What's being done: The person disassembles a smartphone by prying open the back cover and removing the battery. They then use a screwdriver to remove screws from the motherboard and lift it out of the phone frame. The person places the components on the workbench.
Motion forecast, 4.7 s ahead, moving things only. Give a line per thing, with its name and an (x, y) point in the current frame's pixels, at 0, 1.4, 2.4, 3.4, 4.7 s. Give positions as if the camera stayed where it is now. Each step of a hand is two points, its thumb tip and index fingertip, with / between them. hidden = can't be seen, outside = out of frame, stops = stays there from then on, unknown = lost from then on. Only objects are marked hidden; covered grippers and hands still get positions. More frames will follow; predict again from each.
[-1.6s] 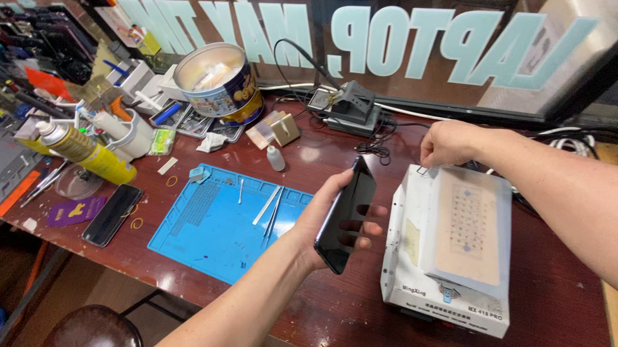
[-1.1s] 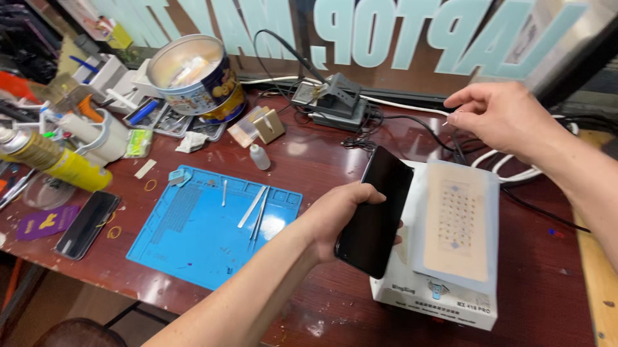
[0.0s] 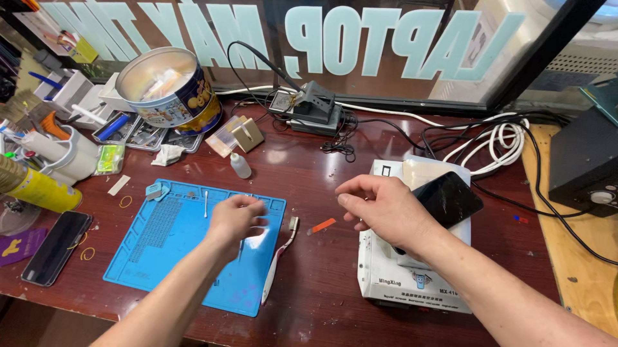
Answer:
black smartphone: (442, 204) (442, 204) (444, 196) (434, 226) (438, 216)
flat metal pry tool: hidden (432, 181) (579, 235) (562, 235) (572, 253)
left hand: (263, 204)/(263, 205) (395, 196)/(382, 186) (393, 170)/(398, 170) (408, 196)/(392, 196) (430, 195)/(405, 185)
right hand: (343, 200)/(338, 196) (400, 179)/(394, 202) (562, 204)/(515, 219) (509, 228)/(504, 223) (501, 235)/(505, 231)

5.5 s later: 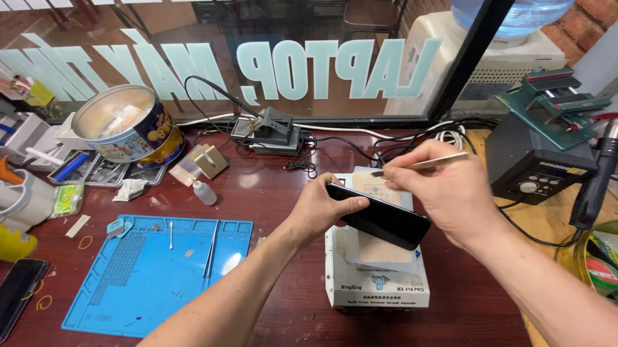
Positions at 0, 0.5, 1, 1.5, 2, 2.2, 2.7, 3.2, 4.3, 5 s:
black smartphone: (379, 216) (372, 217) (360, 214) (368, 190) (372, 192) (373, 193) (376, 190) (377, 191) (386, 178) (369, 195)
flat metal pry tool: (421, 164) (389, 182) (359, 173) (461, 138) (452, 143) (452, 142) (449, 148) (446, 157) (474, 144) (425, 193)
left hand: (367, 201)/(351, 193) (367, 205)/(353, 197) (365, 206)/(350, 196) (347, 163)/(353, 159) (379, 170)/(380, 166) (381, 167)/(382, 164) (390, 156)/(372, 160) (396, 156)/(376, 161) (410, 179)/(395, 169) (403, 176)/(383, 177)
right hand: (395, 177)/(394, 175) (370, 192)/(371, 190) (347, 187)/(351, 185) (428, 129)/(430, 130) (422, 147)/(419, 144) (420, 146)/(417, 144) (409, 153)/(409, 149) (403, 158)/(407, 154) (432, 143)/(433, 149) (397, 170)/(403, 162)

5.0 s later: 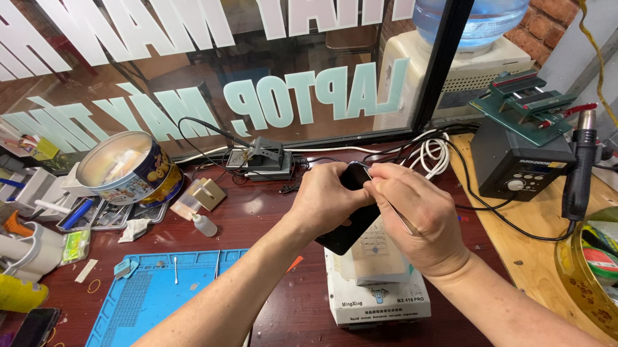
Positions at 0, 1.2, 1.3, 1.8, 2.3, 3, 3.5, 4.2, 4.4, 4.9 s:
black smartphone: (351, 212) (370, 227) (361, 224) (357, 225) (348, 223) (302, 217) (272, 232) (259, 244) (256, 244) (231, 245)
flat metal pry tool: (394, 207) (433, 216) (433, 216) (404, 216) (375, 217) (379, 216) (364, 207) stops
left hand: (380, 191)/(363, 193) (363, 237)/(353, 214) (338, 230)/(326, 213) (333, 229)/(327, 214) (331, 217)/(326, 211) (275, 212)/(274, 208) (249, 221)/(250, 207) (255, 245)/(245, 227) (252, 243)/(245, 224) (226, 230)/(243, 231)
right hand: (369, 188)/(374, 180) (406, 219)/(406, 219) (404, 218)/(406, 218) (365, 225)/(366, 215) (360, 223)/(360, 216) (375, 225)/(383, 221) (264, 230)/(264, 237) (256, 244)/(249, 247) (252, 240)/(245, 247) (266, 227)/(257, 241)

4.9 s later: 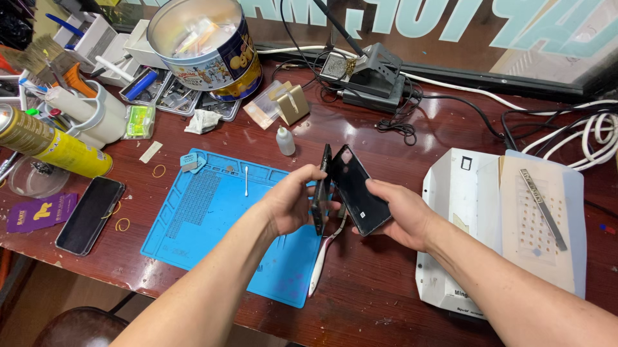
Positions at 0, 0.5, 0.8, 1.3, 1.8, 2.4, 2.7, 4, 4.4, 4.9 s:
black smartphone: (322, 190) (293, 193) (291, 191) (291, 190) (294, 190) (284, 191) (283, 193) (282, 180) (278, 200) (295, 250)
phone back cover: (359, 190) (363, 179) (362, 171) (364, 165) (361, 166) (366, 154) (361, 163) (356, 171) (351, 162) (351, 162)
left hand: (323, 173)/(336, 176) (281, 178)/(311, 177) (276, 174)/(311, 172) (275, 169)/(307, 169) (283, 170)/(304, 175) (272, 172)/(292, 173) (271, 172)/(290, 173) (262, 156)/(296, 153) (258, 182)/(290, 180) (298, 254)/(304, 245)
right hand: (369, 181)/(349, 192) (370, 191)/(357, 185) (375, 188)/(358, 179) (376, 185)/(361, 176) (374, 182)/(368, 171) (378, 176)/(375, 161) (385, 167)/(378, 156) (372, 180)/(364, 173) (389, 168)/(385, 159) (525, 215)/(544, 184)

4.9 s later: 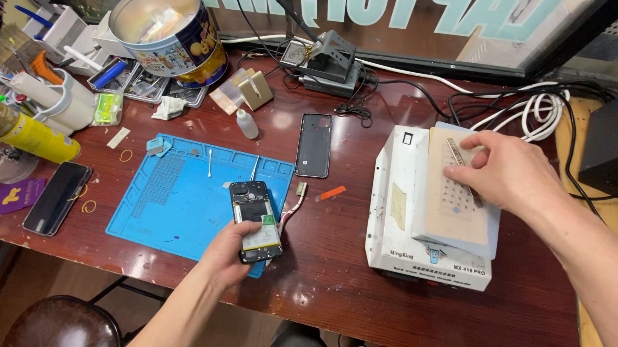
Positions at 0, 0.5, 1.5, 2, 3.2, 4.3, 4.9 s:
black smartphone: (256, 221) (306, 225) (299, 209) (234, 172) (324, 145) (419, 156) (466, 190)
flat metal pry tool: (463, 170) (462, 169) (462, 168) (462, 168) (462, 168) (462, 168) (477, 163)
white and pink toothbrush: (287, 216) (295, 216) (315, 216) (287, 235) stops
left hand: (259, 223)/(265, 217) (312, 234)/(311, 216) (304, 219)/(305, 207) (239, 167)/(247, 164) (321, 151)/(336, 144) (398, 152)/(399, 134) (438, 178)/(433, 145)
right hand: (451, 176)/(468, 149) (458, 173)/(463, 154) (463, 155)/(463, 136) (290, 197)/(293, 191) (361, 135)/(354, 129) (518, 164)/(518, 154) (488, 187)/(482, 180)

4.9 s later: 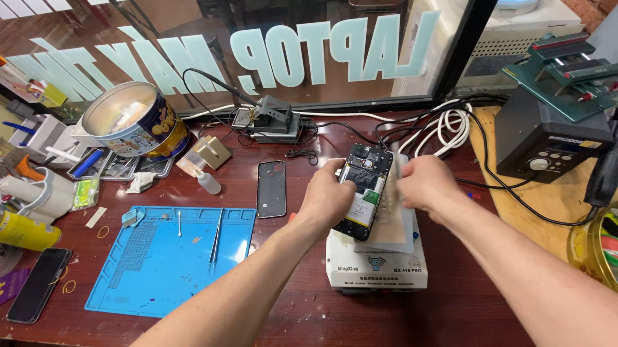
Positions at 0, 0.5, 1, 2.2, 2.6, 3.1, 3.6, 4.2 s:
flat metal pry tool: (377, 169) (378, 162) (189, 231) (304, 246) stops
left hand: (350, 188)/(346, 163) (357, 157)/(356, 179) (209, 226)/(209, 233) (191, 203)/(194, 222) (171, 194)/(176, 206) (56, 159)/(56, 163) (157, 189)/(146, 194) (101, 109)/(98, 111)
right hand: (403, 188)/(399, 183) (387, 188)/(383, 180) (277, 197)/(276, 194) (198, 198)/(200, 204) (176, 193)/(176, 197) (182, 183)/(182, 181) (210, 173)/(210, 176) (217, 156)/(215, 131)

